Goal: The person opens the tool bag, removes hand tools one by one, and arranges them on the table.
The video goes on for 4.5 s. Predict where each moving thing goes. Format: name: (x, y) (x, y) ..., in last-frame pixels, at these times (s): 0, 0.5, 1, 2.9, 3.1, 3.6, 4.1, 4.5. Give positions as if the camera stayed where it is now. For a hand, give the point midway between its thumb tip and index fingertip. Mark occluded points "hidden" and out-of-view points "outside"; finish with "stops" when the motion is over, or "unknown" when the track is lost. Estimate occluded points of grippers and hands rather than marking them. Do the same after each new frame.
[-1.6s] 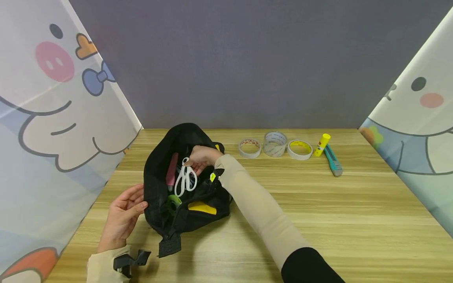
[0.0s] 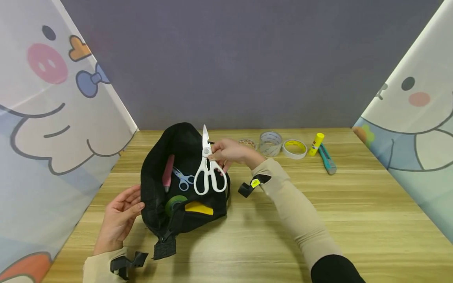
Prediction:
white scissors: (207, 161) (245, 157) (275, 157) hidden hidden (342, 159) stops
right hand: (210, 161) (247, 157) (278, 158) unknown

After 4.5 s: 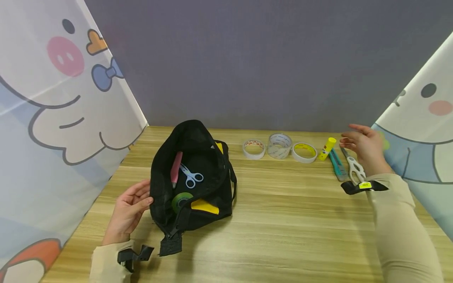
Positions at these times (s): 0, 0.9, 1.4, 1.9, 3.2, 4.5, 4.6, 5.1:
green tape roll: (182, 202) (182, 202) (182, 202) (182, 202) (183, 203) (184, 184) (185, 182) (189, 175)
right hand: (352, 128) (256, 138) (212, 142) (170, 145) (180, 197) (181, 178) (182, 176) (188, 169)

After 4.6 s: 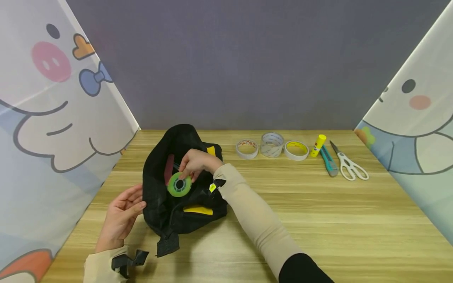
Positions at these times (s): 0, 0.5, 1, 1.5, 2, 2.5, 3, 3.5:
green tape roll: (179, 185) (183, 177) (200, 173) (229, 164) (246, 166) (251, 172) stops
right hand: (176, 179) (181, 171) (200, 165) (232, 158) (250, 161) (255, 170) (256, 171) (248, 163)

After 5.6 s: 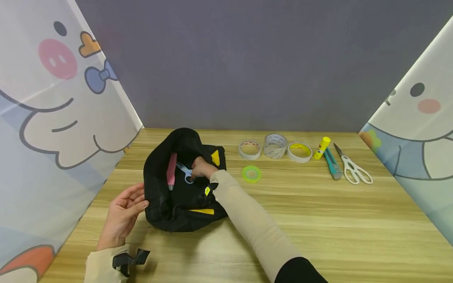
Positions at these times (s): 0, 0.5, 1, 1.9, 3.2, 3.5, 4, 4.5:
small light blue scissors: (187, 172) (188, 172) (188, 176) (187, 172) (226, 155) (245, 158) (263, 168) (273, 174)
right hand: (187, 177) (187, 181) (187, 181) (187, 175) (230, 162) (249, 166) (268, 175) (278, 180)

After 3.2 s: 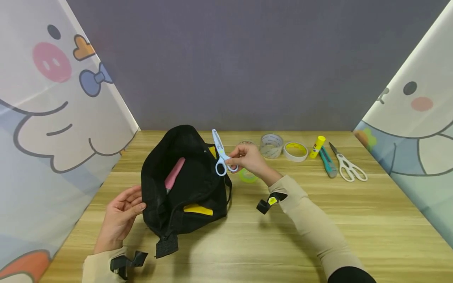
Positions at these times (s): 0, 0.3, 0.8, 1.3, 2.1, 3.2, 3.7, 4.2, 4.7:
small light blue scissors: (222, 156) (240, 158) (258, 168) (269, 174) (268, 178) (269, 181) stops
right hand: (226, 162) (245, 166) (265, 175) (275, 180) (273, 184) (225, 165) (182, 156) (163, 159) (166, 175)

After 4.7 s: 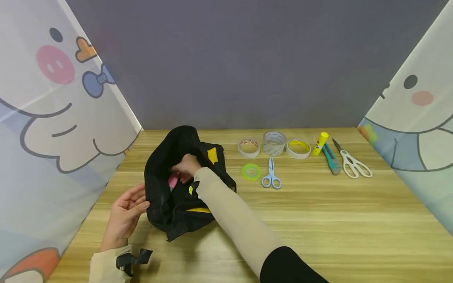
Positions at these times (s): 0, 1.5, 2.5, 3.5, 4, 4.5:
pink utility knife: (174, 179) (184, 178) (187, 168) (257, 168) (286, 174) (288, 178)
right hand: (169, 174) (180, 181) (189, 171) (262, 176) (292, 181) (293, 183)

